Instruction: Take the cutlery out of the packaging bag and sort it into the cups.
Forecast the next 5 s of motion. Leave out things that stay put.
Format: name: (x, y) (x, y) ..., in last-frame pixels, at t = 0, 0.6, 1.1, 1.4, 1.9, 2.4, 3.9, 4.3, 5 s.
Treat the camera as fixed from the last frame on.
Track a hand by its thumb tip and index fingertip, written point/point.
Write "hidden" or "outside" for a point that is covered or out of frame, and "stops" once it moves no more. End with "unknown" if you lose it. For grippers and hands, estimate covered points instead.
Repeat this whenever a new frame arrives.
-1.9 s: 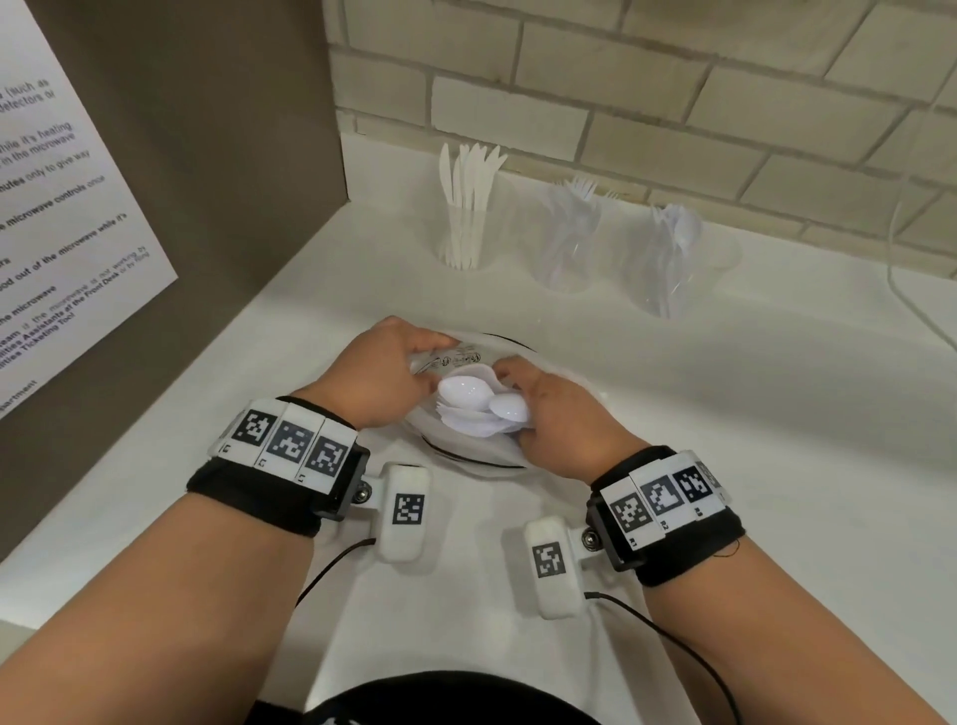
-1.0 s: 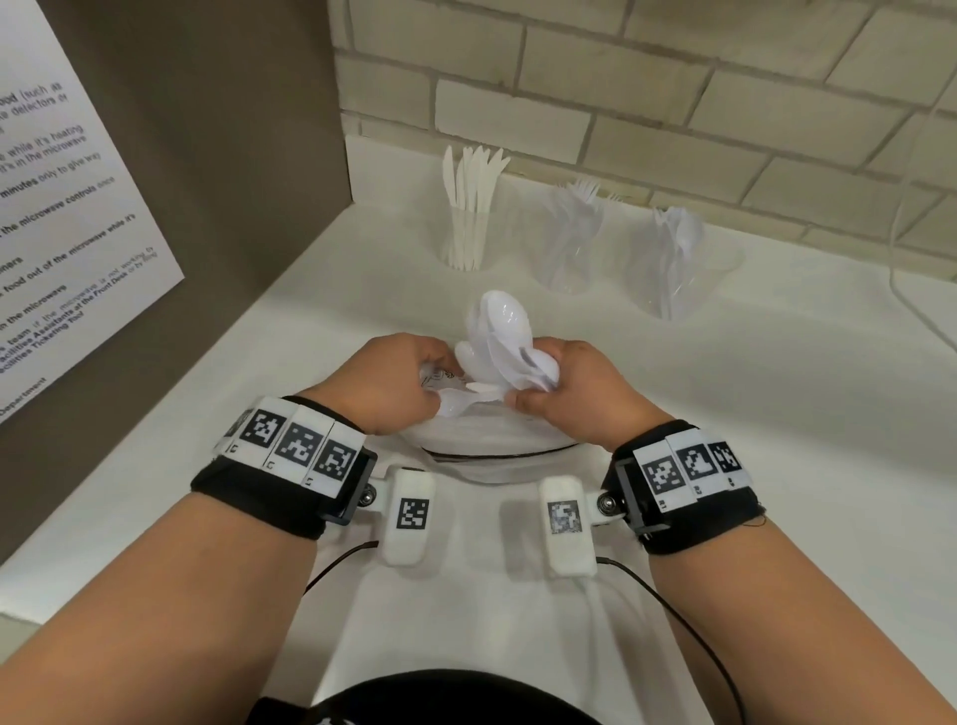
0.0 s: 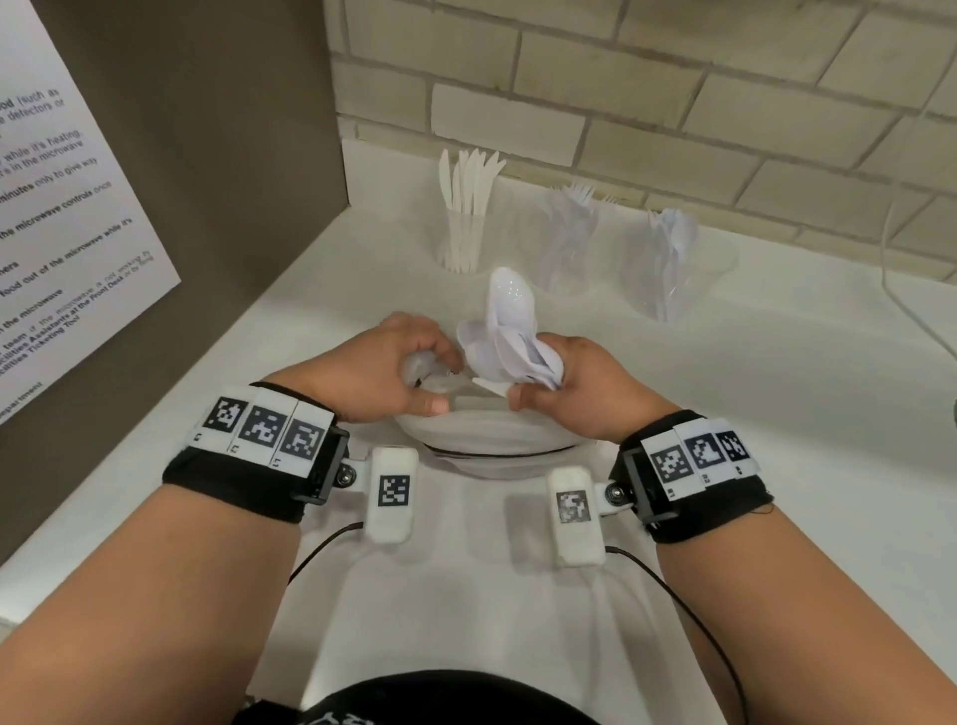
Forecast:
bunch of white plastic cutlery: (508, 341) (508, 339) (587, 205) (549, 215) (528, 265) (467, 293) (471, 264) (422, 268) (462, 269)
left hand: (448, 409)/(464, 352) (506, 302)/(527, 263) (462, 262)/(512, 302) (465, 267)/(523, 283) (486, 206)/(473, 207) (519, 280)/(494, 221) (527, 306)/(547, 295) (463, 270)/(462, 287) (490, 318)/(479, 311)
right hand: (511, 396)/(515, 380) (477, 389)/(490, 346) (523, 214)/(537, 179) (483, 254)/(490, 223) (480, 305)/(483, 302) (433, 370)/(428, 361) (430, 396)/(467, 407) (497, 249)/(510, 260) (532, 179)/(541, 188)

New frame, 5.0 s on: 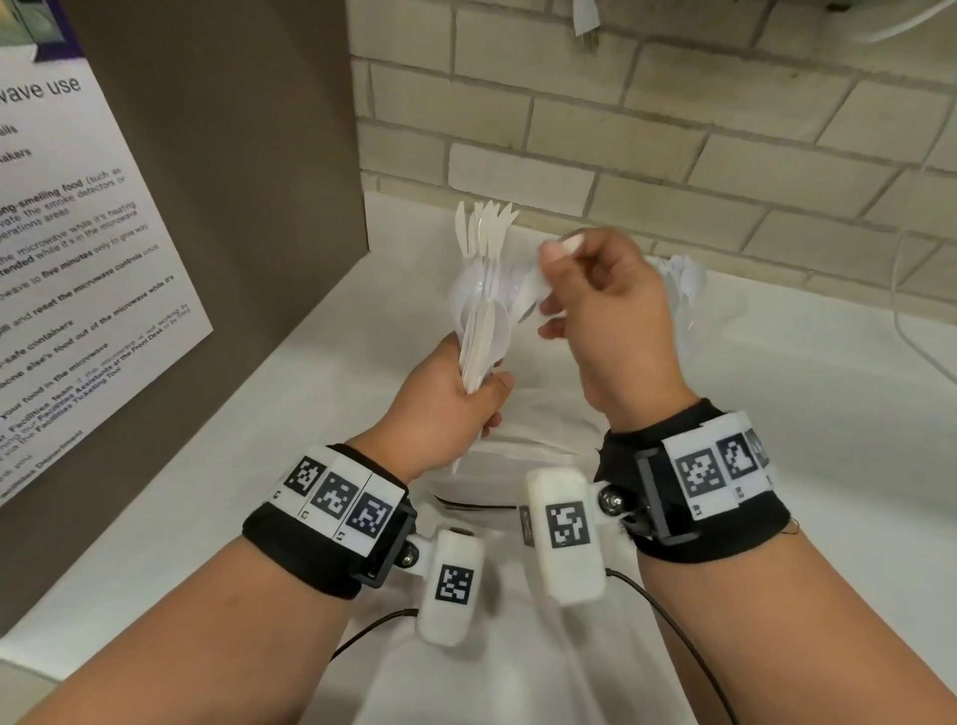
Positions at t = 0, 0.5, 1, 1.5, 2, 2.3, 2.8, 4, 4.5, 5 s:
bunch of white plastic cutlery: (481, 321) (470, 316) (468, 315) (469, 325) (437, 344) (436, 349) (437, 332) (513, 336) (528, 338) (534, 348)
bunch of white plastic knives: (546, 277) (542, 293) (502, 308) (529, 331) (590, 299) (587, 159) (506, 208) hidden hidden hidden
left hand: (508, 368)/(498, 362) (495, 352)/(472, 338) (518, 365)/(490, 318) (522, 387)/(524, 356) (487, 347)/(463, 372) (472, 339)/(476, 350) (460, 326)/(468, 338) (534, 366)/(542, 349) (542, 381)/(541, 360) (548, 394)/(567, 370)
right hand: (550, 243)/(558, 252) (467, 308)/(506, 332) (486, 294)/(475, 302) (538, 274)/(516, 283) (621, 220)/(590, 228) (618, 112)/(590, 103) (509, 179)/(497, 179) (550, 305)/(548, 247) (546, 308)/(532, 276) (552, 292)/(556, 283)

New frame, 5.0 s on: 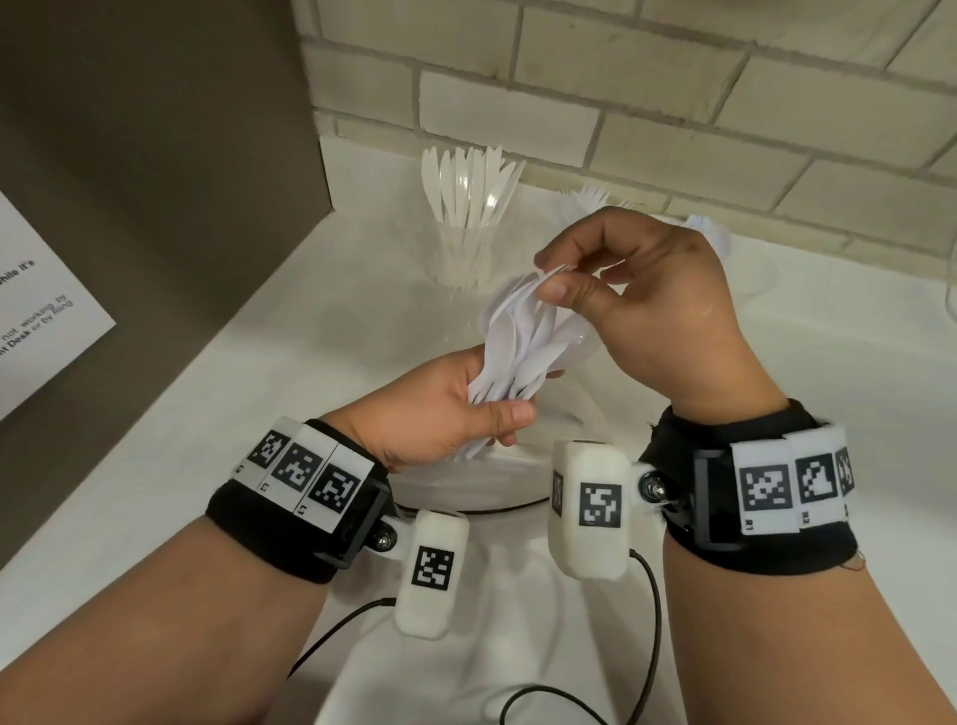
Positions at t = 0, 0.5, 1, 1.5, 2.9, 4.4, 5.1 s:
bunch of white plastic cutlery: (516, 351) (515, 350) (516, 364) (520, 368) (526, 375) (487, 348) (487, 330)
bunch of white plastic forks: hidden hidden (565, 293) (651, 231) (712, 195) (588, 308) (658, 254)
left hand: (533, 405)/(557, 375) (536, 401)/(547, 381) (532, 411)/(545, 373) (532, 412)/(555, 377) (526, 416)/(550, 399) (511, 342)/(520, 351) (516, 343)/(520, 342)
right hand: (539, 280)/(544, 270) (529, 293)/(532, 253) (573, 271)/(579, 243) (677, 184)/(666, 166) (683, 180)/(675, 192) (526, 323)/(522, 316) (588, 231)/(597, 228)

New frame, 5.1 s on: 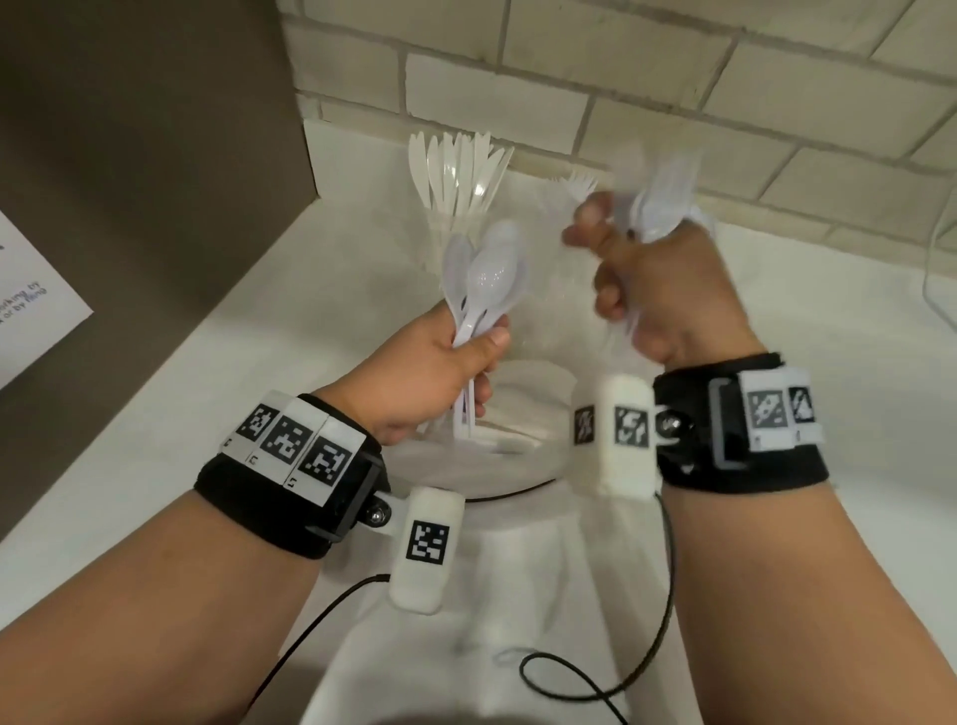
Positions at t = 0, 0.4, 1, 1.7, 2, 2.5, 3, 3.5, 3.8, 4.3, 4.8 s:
translucent packaging bag: (486, 441) (486, 441) (486, 441) (486, 441) (486, 441) (486, 441) (486, 441) (487, 425) (514, 432) (520, 435) (509, 433)
bunch of white plastic cutlery: (476, 317) (499, 288) (490, 296) (493, 298) (525, 312) (548, 314) (541, 364) (673, 252) (769, 195) (686, 249) hidden
bunch of white plastic forks: (646, 239) (683, 119) (614, 200) hidden hidden hidden hidden hidden hidden hidden hidden
left hand: (505, 329)/(508, 329) (531, 298)/(523, 314) (520, 302)/(519, 315) (527, 301)/(521, 315) (561, 328)/(566, 321) (557, 327)/(568, 323) (558, 333)/(581, 368) (504, 382)/(497, 379) (516, 401)/(534, 377) (517, 410)/(528, 384) (476, 412)/(503, 405)
right hand: (576, 216)/(585, 213) (673, 63)/(697, 54) (583, 150)/(626, 135) (580, 114)/(580, 126) (540, 235)/(533, 236) (578, 256)/(554, 272) (579, 275)/(546, 270) (728, 195)/(712, 190) (875, 128)/(855, 114) (704, 226)/(702, 211) (596, 295)/(564, 297)

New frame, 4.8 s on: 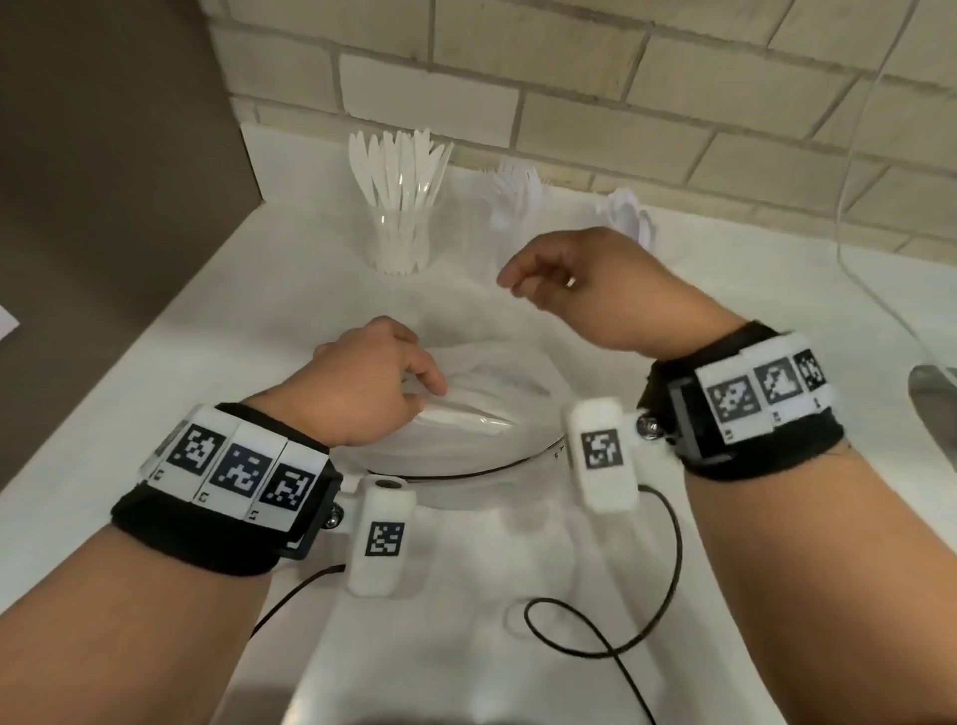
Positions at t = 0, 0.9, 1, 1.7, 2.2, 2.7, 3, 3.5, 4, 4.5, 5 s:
translucent packaging bag: (467, 419) (452, 428) (450, 428) (445, 430) (443, 429) (440, 434) (438, 434) (418, 446) stops
bunch of white plastic cutlery: hidden (440, 441) (438, 441) (436, 434) (435, 418) (446, 392) (456, 392) (566, 196) (486, 201) (381, 246) (366, 250)
left hand: (429, 398)/(454, 388) (420, 483)/(424, 350) (422, 484)/(420, 350) (391, 473)/(415, 367) (407, 455)/(420, 360) (418, 448)/(427, 351) (423, 459)/(418, 352) (399, 260)/(411, 269) (375, 256)/(473, 287) (432, 228)/(380, 153) (367, 176)/(278, 93)
right hand: (531, 275)/(502, 279) (449, 471)/(447, 413) (456, 470)/(441, 425) (460, 461)/(463, 425) (445, 453)/(448, 411) (437, 447)/(434, 394) (454, 446)/(445, 424) (507, 199)/(501, 175) (414, 233)/(415, 249) (374, 334)/(382, 290) (382, 340)/(422, 360)

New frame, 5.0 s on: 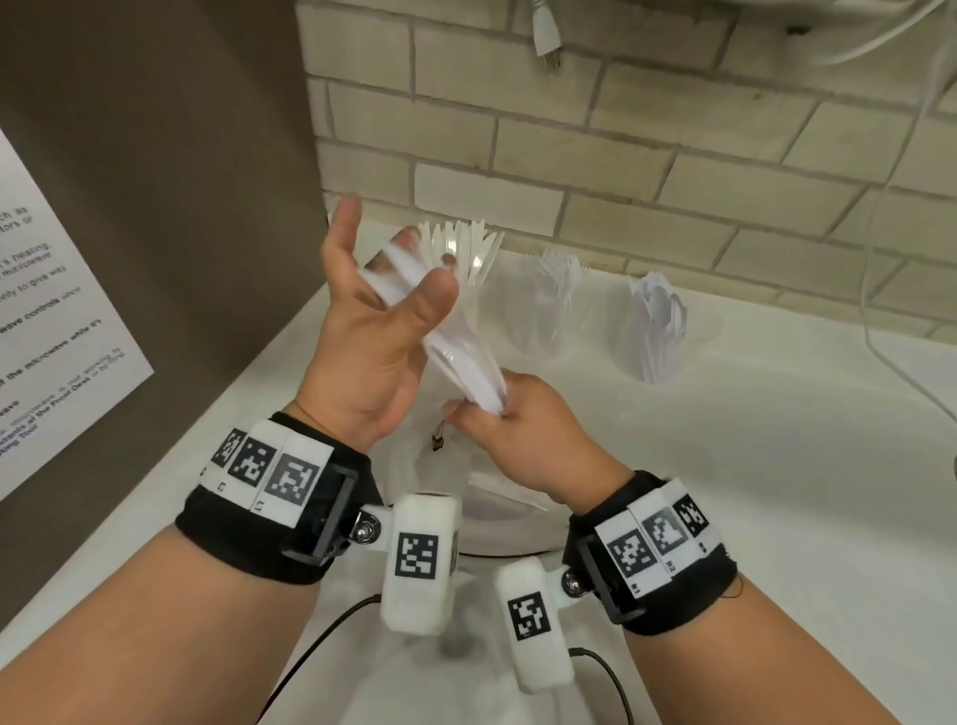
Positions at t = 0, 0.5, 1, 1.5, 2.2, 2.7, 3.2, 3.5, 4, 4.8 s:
bunch of white plastic cutlery: (446, 329) (442, 316) (452, 347) (452, 357) (438, 354) (423, 348) (438, 356) (439, 355) (432, 353) (468, 387)
bunch of white plastic knives: hidden hidden hidden (490, 363) (469, 387) (509, 367) (515, 349) (545, 341) (552, 353) (548, 331)
left hand: (465, 282)/(390, 212) (478, 326)/(503, 331) (485, 364)/(514, 367) (480, 371)/(512, 367) (472, 358)/(490, 348) (451, 347)/(468, 340) (480, 377)/(504, 362) (478, 375)/(499, 370) (465, 367)/(477, 386) (486, 404)/(502, 402)
right hand: (447, 401)/(482, 420) (443, 414)/(463, 390) (475, 321)/(485, 337) (486, 328)/(477, 343) (470, 338)/(471, 353) (501, 367)/(512, 367) (517, 323)/(509, 327) (503, 310)/(505, 323) (545, 302)/(532, 315) (501, 295)/(502, 325)

